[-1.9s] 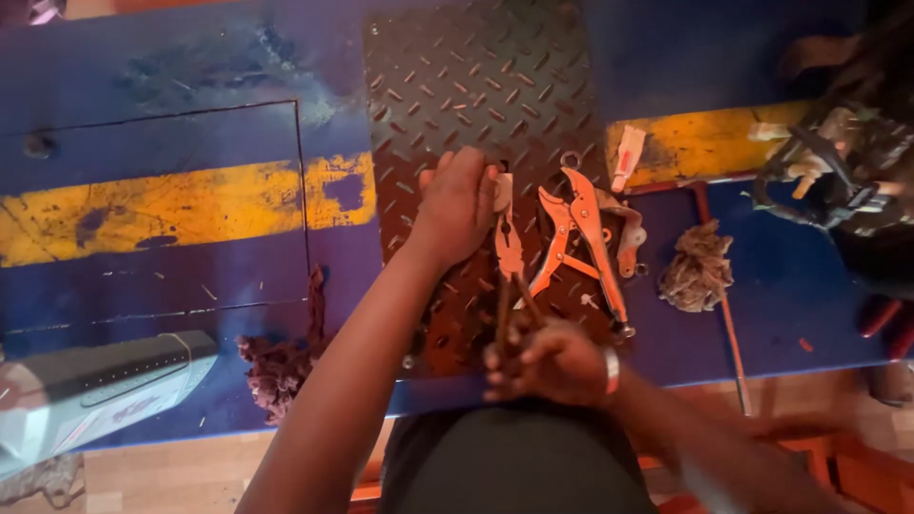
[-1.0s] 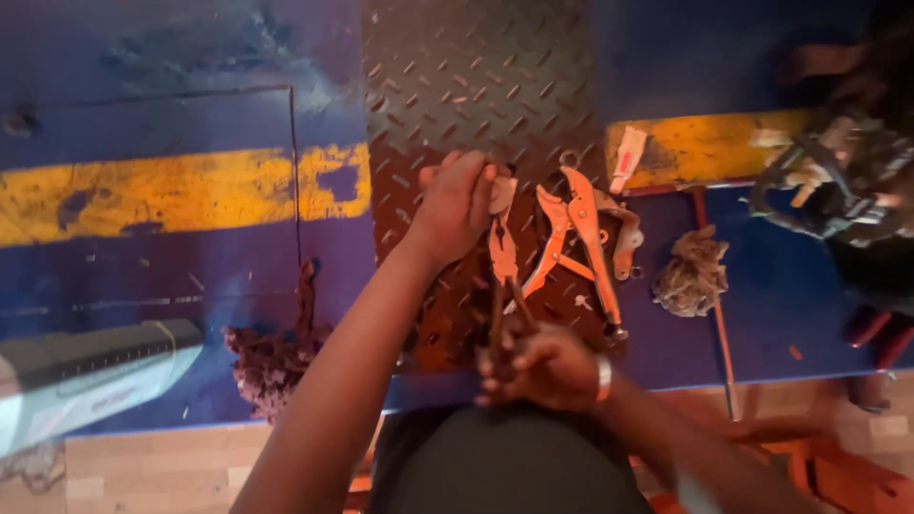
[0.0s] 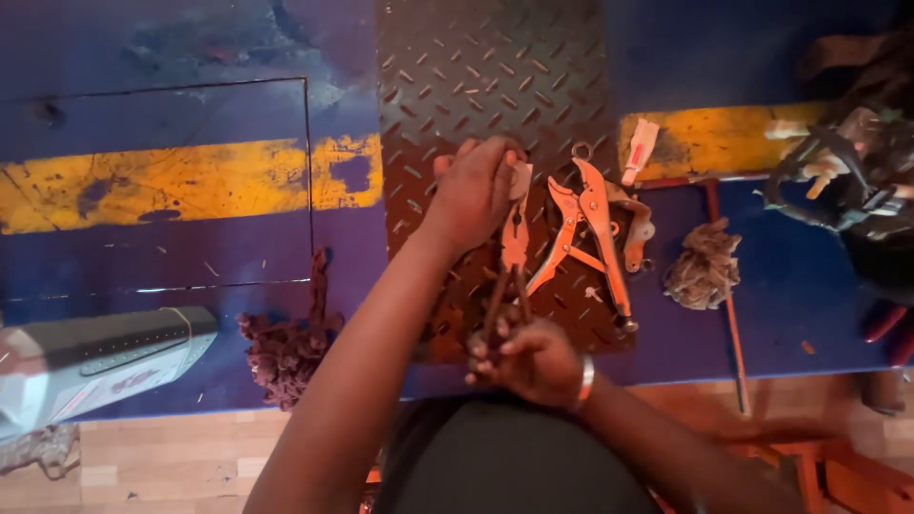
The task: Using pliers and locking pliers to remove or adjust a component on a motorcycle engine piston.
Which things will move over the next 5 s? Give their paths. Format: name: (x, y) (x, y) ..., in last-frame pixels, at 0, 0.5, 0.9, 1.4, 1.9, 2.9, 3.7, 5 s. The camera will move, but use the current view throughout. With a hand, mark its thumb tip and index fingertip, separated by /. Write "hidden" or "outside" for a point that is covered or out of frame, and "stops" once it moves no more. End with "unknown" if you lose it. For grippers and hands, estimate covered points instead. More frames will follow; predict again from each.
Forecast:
combination pliers with dark handles: (513, 267) (563, 250) (513, 265) (527, 267) (568, 254) (559, 272) (572, 260) (574, 264)
right hand: (510, 350)/(503, 332) (614, 305)/(606, 299) (504, 345)/(499, 335) (541, 345)/(531, 335) (622, 311)/(620, 302) (590, 338)/(577, 326) (625, 318)/(615, 307) (631, 323)/(605, 312)

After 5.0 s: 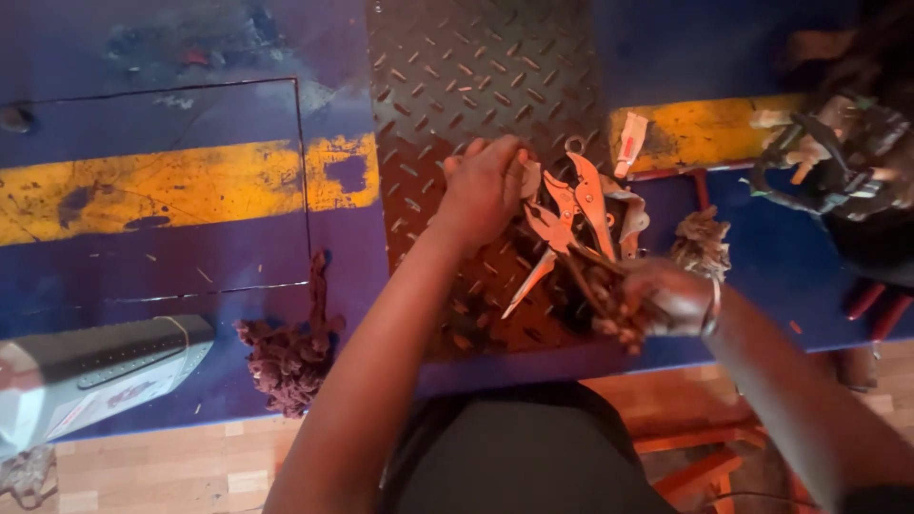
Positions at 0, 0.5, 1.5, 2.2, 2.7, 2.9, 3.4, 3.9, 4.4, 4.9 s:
combination pliers with dark handles: (568, 250) (518, 264) (552, 254) (532, 255) (534, 253) (523, 254) (550, 255) (568, 245) (549, 295) (514, 288)
right hand: (625, 302)/(599, 294) (511, 340)/(502, 321) (613, 349)/(580, 321) (540, 333)/(536, 328) (551, 336)/(527, 316) (519, 332)/(511, 318) (573, 325)/(556, 314) (618, 295)/(586, 273) (571, 350)/(580, 341) (534, 229)/(541, 212)

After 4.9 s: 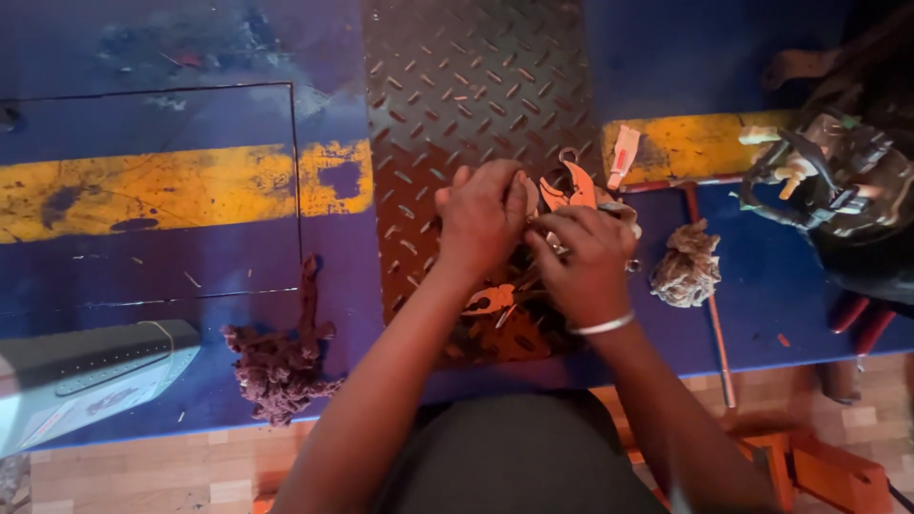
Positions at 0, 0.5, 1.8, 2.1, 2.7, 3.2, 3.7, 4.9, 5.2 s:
combination pliers with dark handles: (517, 296) (517, 296) (614, 308) (547, 286) (527, 278) (537, 278) (546, 274) (525, 290) (559, 276)
left hand: (519, 178)/(516, 170) (513, 183)/(513, 176) (532, 247)/(528, 177) (534, 235)/(529, 180) (529, 223)/(534, 177) (523, 227)/(533, 177) (525, 230)/(533, 178) (530, 236)/(542, 191) (528, 240)/(537, 189)
right hand: (534, 239)/(542, 223) (532, 228)/(535, 223) (609, 382)/(576, 329) (571, 373)/(532, 334) (541, 353)/(533, 332) (568, 344)/(547, 313) (586, 338)/(548, 293) (537, 360)/(530, 341) (607, 332)/(588, 317)

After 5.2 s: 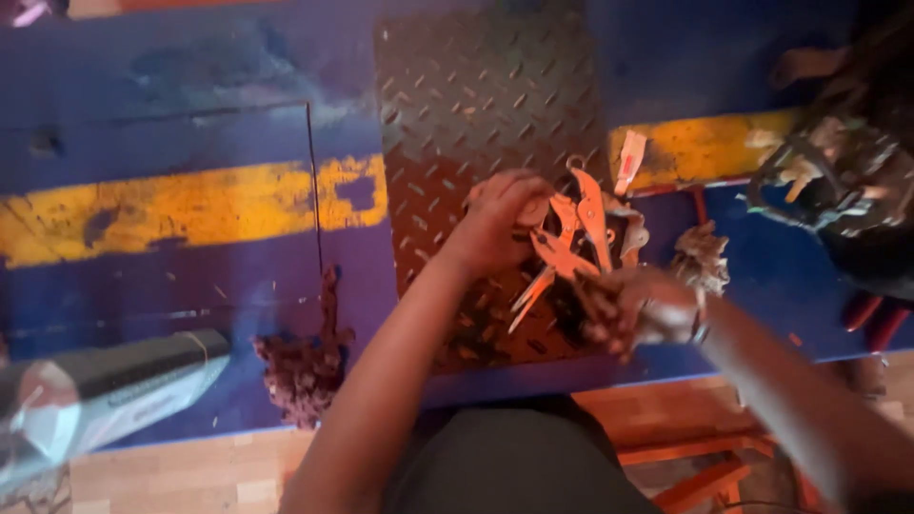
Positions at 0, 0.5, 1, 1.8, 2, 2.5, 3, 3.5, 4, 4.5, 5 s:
combination pliers with dark handles: (574, 273) (547, 275) (550, 254) (541, 242) (540, 240) (561, 240) (541, 250) (539, 248) (564, 249) (573, 241) (541, 242)
cylindrical metal engine part: (530, 213) (528, 203) (518, 182) (527, 168) (525, 166) (527, 168) (530, 172) (536, 173) stops
left hand: (542, 239)/(546, 189) (542, 217)/(540, 175) (536, 198)/(524, 152) (545, 187)/(536, 139) (545, 187)/(533, 136) (534, 189)/(536, 141) (545, 193)/(541, 146) (549, 194)/(547, 146) (551, 190)/(549, 147) (546, 193)/(546, 146) (551, 186)/(547, 141)
right hand: (627, 326)/(607, 311) (571, 345)/(559, 327) (586, 325)/(568, 312) (563, 319)/(545, 299) (556, 314)/(539, 293) (591, 302)/(559, 265) (557, 324)/(540, 305) (539, 318)/(531, 302) (591, 313)/(580, 300) (617, 294)/(594, 274) (542, 305)/(538, 290)

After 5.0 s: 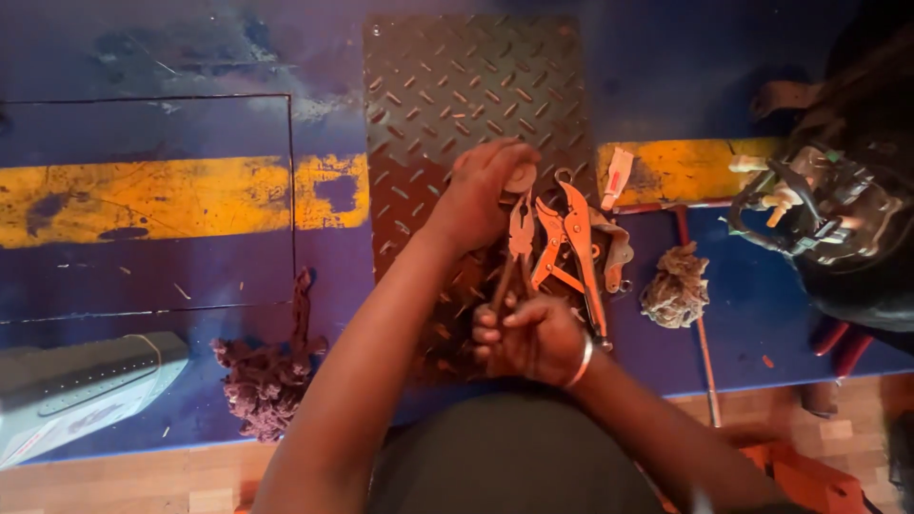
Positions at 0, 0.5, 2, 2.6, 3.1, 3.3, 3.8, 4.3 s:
combination pliers with dark handles: (518, 256) (524, 255) (520, 258) (545, 255) (553, 258) (556, 261) (589, 289) (525, 273)
cylindrical metal engine part: (518, 180) (519, 180) (520, 181) (514, 181) (517, 189) (519, 191) (504, 221) (511, 190)
left hand: (531, 200)/(532, 155) (530, 199)/(531, 154) (532, 200)/(531, 157) (524, 200)/(525, 154) (526, 211)/(528, 164) (532, 214)/(510, 155) (490, 258)/(498, 177) (517, 218)/(492, 159)
right hand: (515, 320)/(512, 304) (526, 323)/(485, 292) (506, 298)/(476, 315) (555, 280)/(536, 316) (577, 272)/(559, 306) (576, 289)/(544, 303) (584, 361)/(572, 336) (548, 358)/(516, 319)

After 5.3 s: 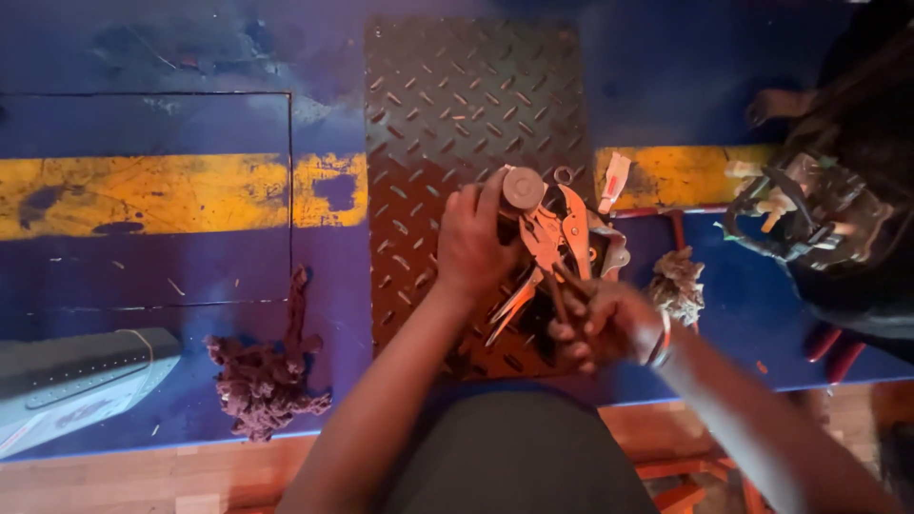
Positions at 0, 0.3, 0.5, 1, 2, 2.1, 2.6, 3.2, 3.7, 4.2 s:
combination pliers with dark handles: (550, 266) (530, 266) (528, 268) (553, 273) (532, 271) (532, 272) (528, 273) (526, 273) (525, 274) (537, 274)
left hand: (521, 222)/(503, 166) (503, 205)/(497, 166) (503, 206)/(494, 169) (526, 219)/(505, 172) (511, 214)/(498, 174) (515, 215)/(497, 175) (510, 219)/(497, 176) (502, 215)/(498, 176) (505, 216)/(498, 176) (517, 222)/(509, 173)
right hand: (596, 326)/(579, 308) (533, 337)/(523, 321) (533, 334)/(503, 298) (592, 330)/(556, 306) (540, 300)/(504, 298) (540, 301)/(505, 299) (535, 300)/(503, 300) (531, 299)/(495, 312) (527, 299)/(503, 316) (540, 301)/(525, 323)

